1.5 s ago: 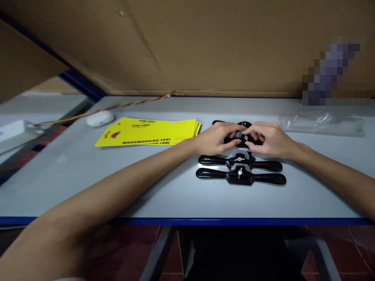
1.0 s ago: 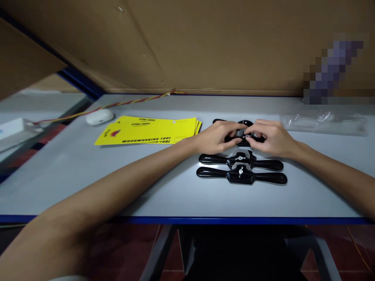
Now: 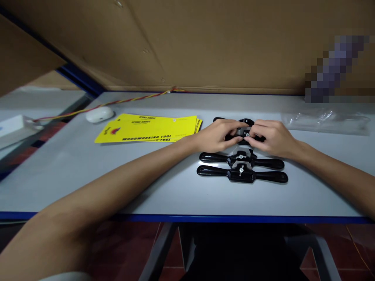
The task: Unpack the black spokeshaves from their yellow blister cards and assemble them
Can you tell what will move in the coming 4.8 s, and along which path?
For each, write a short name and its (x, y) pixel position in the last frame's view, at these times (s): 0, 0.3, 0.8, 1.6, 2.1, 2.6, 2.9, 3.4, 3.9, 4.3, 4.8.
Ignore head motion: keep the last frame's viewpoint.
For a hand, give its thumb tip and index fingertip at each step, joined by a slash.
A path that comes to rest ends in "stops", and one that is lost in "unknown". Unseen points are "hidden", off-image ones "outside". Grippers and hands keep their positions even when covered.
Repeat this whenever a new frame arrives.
right hand: (248, 137)/(254, 141) (250, 140)/(252, 143) (244, 139)/(252, 138) (254, 140)/(244, 135) (252, 137)/(241, 136) (249, 137)/(241, 135) (250, 138)/(241, 137) (252, 134)/(243, 134) (246, 137)/(250, 136) (254, 132)/(245, 139) (253, 134)/(243, 139)

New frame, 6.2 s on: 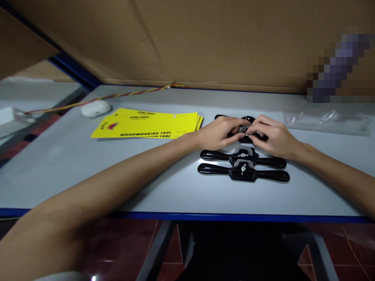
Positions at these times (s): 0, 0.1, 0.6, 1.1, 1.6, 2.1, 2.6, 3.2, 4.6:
silver thumb screw: (248, 133) (249, 133) (249, 135) (249, 134) (250, 134) (254, 125) (254, 128) (250, 133) (246, 134)
right hand: (251, 136)/(247, 137) (251, 135)/(249, 135) (253, 131)/(251, 135) (255, 135)/(248, 141) (255, 133)/(251, 134) (254, 127)/(251, 127) (253, 132)/(255, 131) (251, 136)/(252, 138) (252, 136)/(243, 139)

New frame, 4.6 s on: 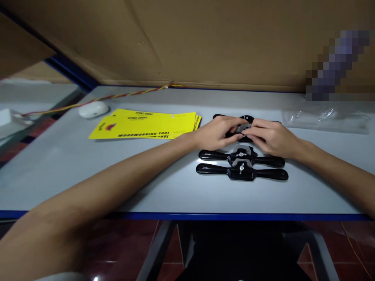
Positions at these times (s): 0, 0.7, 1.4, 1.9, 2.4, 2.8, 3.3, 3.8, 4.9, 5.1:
right hand: (250, 135)/(242, 138) (249, 133)/(250, 135) (252, 132)/(249, 135) (250, 132)/(253, 136) (245, 137)/(252, 136) (250, 136)/(247, 132) (248, 135)/(254, 138) (250, 135)/(253, 138) (253, 136)/(245, 135) (255, 134)/(251, 134)

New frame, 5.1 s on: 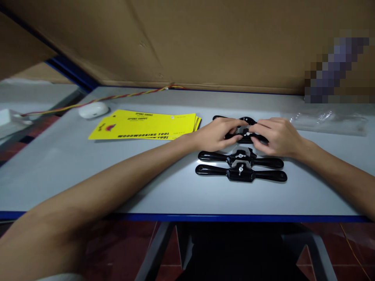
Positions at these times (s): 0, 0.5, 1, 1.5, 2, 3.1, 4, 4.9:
right hand: (254, 135)/(251, 136) (256, 135)/(253, 137) (254, 139)/(243, 139) (255, 138)/(243, 137) (252, 137)/(250, 134) (251, 138)/(245, 134) (244, 136)/(248, 139) (265, 154)/(255, 152)

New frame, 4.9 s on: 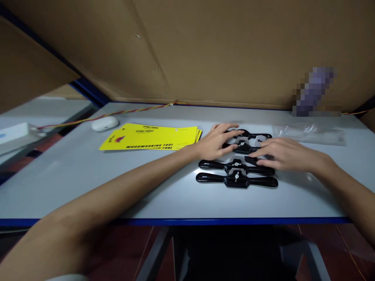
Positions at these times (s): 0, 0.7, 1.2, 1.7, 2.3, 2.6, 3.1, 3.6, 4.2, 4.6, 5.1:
black spokeshave: (242, 148) (238, 150) (239, 156) stops
silver thumb screw: (242, 144) (238, 147) (240, 152) stops
slotted steel blade: (261, 140) (261, 140) (261, 140) (260, 144) (263, 137) (245, 121) (249, 118) (250, 123) (242, 131) stops
small black cap plate: (251, 160) (282, 140) hidden hidden hidden hidden hidden hidden hidden (258, 122) (254, 120)
silver thumb screw: hidden (242, 133) (242, 133) (242, 133) (242, 133) (240, 133) (240, 134) (238, 132) (235, 124) stops
left hand: (237, 146)/(243, 132) (235, 145)/(237, 142) (237, 150)/(242, 147) (237, 135)/(243, 133) (241, 133)/(240, 133) (235, 130)/(242, 135) (242, 136)/(243, 135) (240, 132)/(237, 134) (236, 124)/(237, 122) (237, 127)/(240, 127) (237, 127)/(241, 126)
right hand: (258, 162)/(250, 160) (276, 145)/(287, 144) (274, 139)/(267, 135) (261, 149)/(257, 145) (264, 149)/(272, 141) (243, 123)/(254, 128) (248, 117)/(264, 125) (247, 123)/(250, 128) (243, 131)/(242, 126) (252, 125)/(251, 113) (247, 125)/(248, 115)

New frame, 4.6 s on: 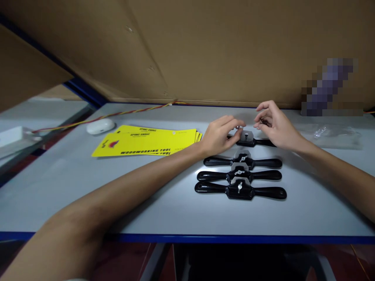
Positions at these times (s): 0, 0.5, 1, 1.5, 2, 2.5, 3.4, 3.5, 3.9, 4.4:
small black cap plate: (264, 123) (260, 122) (249, 134) (246, 139) (246, 139) (247, 140) (247, 140) (248, 140) (246, 140) (243, 140)
silver thumb screw: (239, 128) (239, 127) (242, 128) (245, 128) (252, 126) (249, 131) (247, 132) (247, 133) (246, 136) (246, 139)
left hand: (240, 129)/(244, 129) (240, 129)/(245, 128) (236, 117)/(238, 116) (241, 131)/(250, 121) (238, 124)/(231, 134) (243, 140)/(245, 133) (243, 137)/(242, 137) (243, 137)/(242, 138) (241, 137)/(242, 138) (245, 143)/(241, 138)
right hand: (257, 127)/(257, 113) (252, 127)/(253, 116) (247, 135)/(232, 128) (245, 125)/(246, 123) (250, 130)/(254, 129) (251, 133)/(250, 136) (249, 133)/(248, 135) (249, 134)/(248, 136) (247, 138)/(246, 141) (247, 142)/(243, 144)

